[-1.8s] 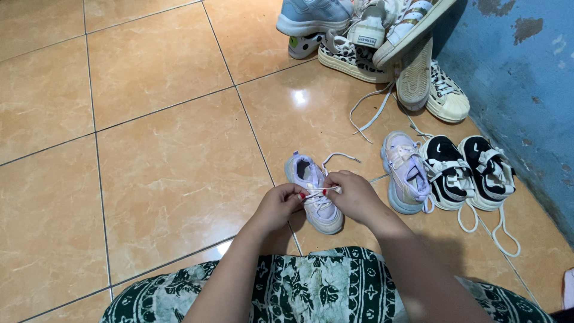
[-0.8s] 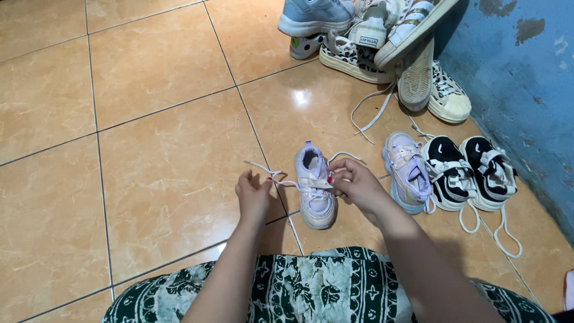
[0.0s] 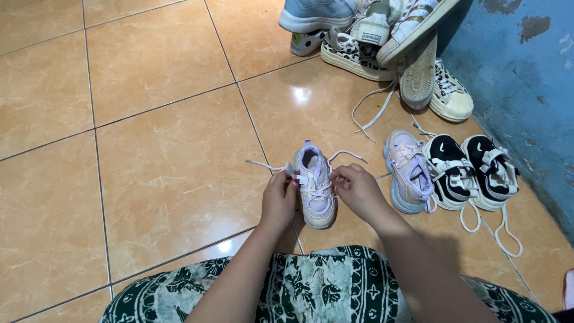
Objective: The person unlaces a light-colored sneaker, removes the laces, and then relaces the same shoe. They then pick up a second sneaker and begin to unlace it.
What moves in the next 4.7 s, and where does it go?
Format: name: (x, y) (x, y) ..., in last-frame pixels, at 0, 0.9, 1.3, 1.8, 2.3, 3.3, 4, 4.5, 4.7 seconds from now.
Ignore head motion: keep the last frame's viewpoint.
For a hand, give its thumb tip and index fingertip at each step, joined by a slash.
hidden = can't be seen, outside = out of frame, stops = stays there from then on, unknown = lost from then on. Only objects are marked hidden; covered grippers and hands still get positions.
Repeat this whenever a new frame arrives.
white shoelace: (316, 191) (322, 195) (322, 194) (321, 192) (323, 191) (324, 194) (323, 203) stops
left hand: (295, 181)/(294, 177) (322, 210)/(315, 182) (321, 209)/(308, 169) (318, 207)/(307, 169) stops
right hand: (338, 189)/(335, 180) (330, 188)/(341, 180) (331, 194)/(333, 187) (328, 191)/(330, 195) (332, 186)/(335, 198) (329, 189)/(335, 194) (339, 202)/(344, 211) (336, 192)/(336, 195) (332, 204)/(336, 204)

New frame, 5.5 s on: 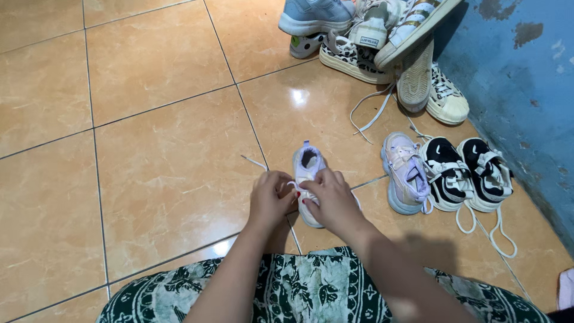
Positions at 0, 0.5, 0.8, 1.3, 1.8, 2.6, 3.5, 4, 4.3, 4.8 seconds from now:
small lavender sneaker: (310, 184) (319, 191) (320, 201) (326, 210) (324, 198) (317, 198) (316, 197) (320, 191) (326, 194) (325, 190)
white shoelace: (297, 188) (300, 188) (311, 194) (315, 202) (312, 193) (306, 189) (303, 189) (309, 192) (325, 202) (325, 202)
left hand: (295, 194)/(287, 183) (301, 193)/(301, 192) (307, 196)/(303, 196) (315, 198)/(313, 199) (301, 185)/(303, 185) (271, 176)/(287, 177) (262, 166)/(273, 163) (294, 187)/(290, 167) (307, 210)/(309, 185) (319, 212)/(323, 183)
right hand: (306, 203)/(302, 186) (314, 204)/(311, 197) (331, 175)/(329, 167) (343, 189)/(328, 173) (351, 181)/(345, 175) (348, 183)/(342, 176) (345, 180)/(339, 172) (351, 180)/(347, 171) (338, 174)/(343, 153) (337, 199)/(339, 193)

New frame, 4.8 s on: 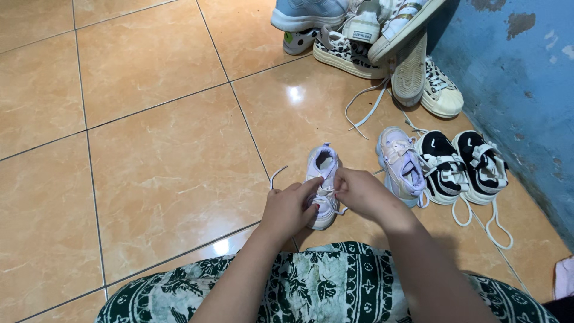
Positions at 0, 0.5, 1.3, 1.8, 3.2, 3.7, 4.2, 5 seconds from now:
white shoelace: (324, 196) (324, 196) (322, 201) (326, 203) (323, 200) (323, 198) (328, 200) (337, 199)
left hand: (318, 210)/(321, 180) (313, 195)/(313, 182) (303, 190)/(295, 164) (324, 229)/(320, 195) (326, 232)/(316, 190) stops
right hand: (336, 195)/(337, 190) (325, 178)/(321, 186) (336, 198)/(330, 194) (331, 198)/(329, 195) (329, 202)/(334, 206) (324, 198)/(343, 207) (329, 189)/(326, 198) (367, 168)/(364, 171)

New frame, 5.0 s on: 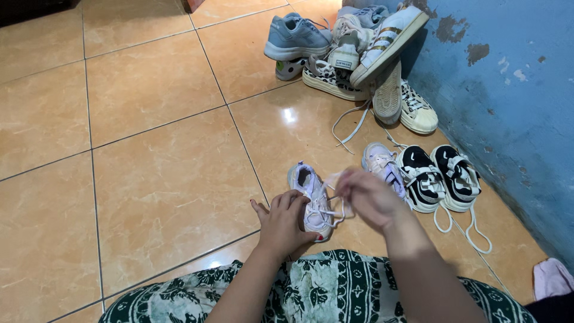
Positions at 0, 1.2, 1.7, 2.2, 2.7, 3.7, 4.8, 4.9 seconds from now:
small lavender sneaker: (311, 201) (308, 199) (309, 200) (309, 204) (309, 203) (305, 215) (308, 203) (310, 204)
small lavender sneaker: (384, 171) (384, 171) (384, 171) (384, 171) (380, 170) (300, 164) (378, 171) (377, 176)
left hand: (317, 241)/(306, 201) (309, 235)/(309, 209) (310, 229)/(308, 212) (306, 218)/(305, 214) (306, 219)/(305, 216) (283, 183)/(257, 157) (292, 207)/(294, 196) (294, 208)/(298, 196)
right hand: (350, 178)/(348, 181) (326, 211)/(329, 208) (339, 188)/(335, 184) (319, 207)/(309, 202) (362, 171)/(373, 158) (316, 186)/(313, 166) (375, 181)/(392, 157) (375, 184)/(390, 160)

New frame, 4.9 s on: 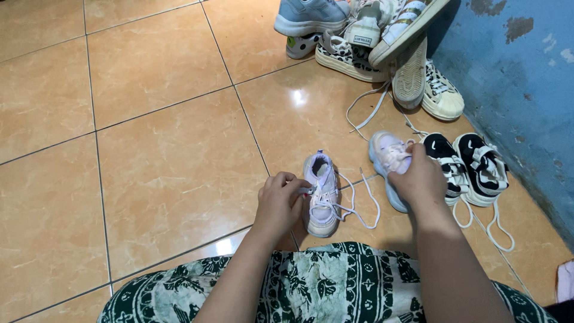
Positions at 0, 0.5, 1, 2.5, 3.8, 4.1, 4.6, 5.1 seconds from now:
white shoelace: (334, 205) (334, 205) (330, 203) (318, 200) stops
left hand: (304, 199)/(308, 186) (309, 198)/(312, 187) (315, 212)/(317, 205) (310, 203)/(308, 195) (309, 204)/(307, 186) (305, 204)/(302, 193) (300, 209)/(293, 205) (298, 208)/(294, 204)
right hand: (391, 175)/(408, 149) (382, 177)/(398, 147) (340, 204)/(341, 201) (321, 200)/(333, 201) (320, 197)/(331, 198) (318, 197)/(333, 200) (329, 211)/(335, 206) (341, 183)/(332, 171)

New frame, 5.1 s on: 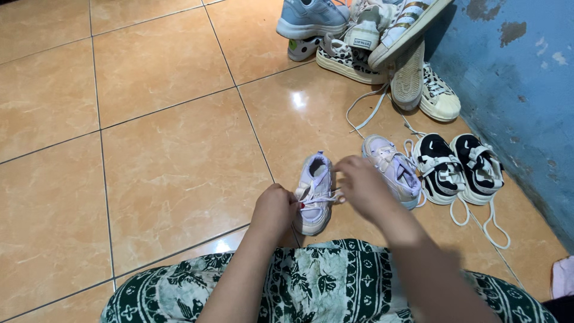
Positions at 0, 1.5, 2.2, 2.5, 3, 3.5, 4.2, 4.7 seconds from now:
small lavender sneaker: (315, 194) (314, 187) (312, 187) (311, 187) (314, 186) (315, 185) stops
white shoelace: (315, 200) (307, 190) (303, 188) (301, 188) (292, 185) (308, 189) (308, 192) (302, 190)
left hand: (299, 206)/(295, 203) (288, 187)/(288, 173) (285, 180)/(285, 181) (280, 181)/(281, 182) (246, 169)/(250, 172) (277, 177)/(275, 170) (299, 206)/(295, 204) (287, 194)/(284, 175)
right hand: (341, 181)/(332, 170) (323, 186)/(320, 175) (322, 185)/(319, 175) (321, 186)/(318, 175) (325, 184)/(324, 174) (360, 165)/(353, 159) (329, 185)/(336, 180) (316, 191)/(320, 190)

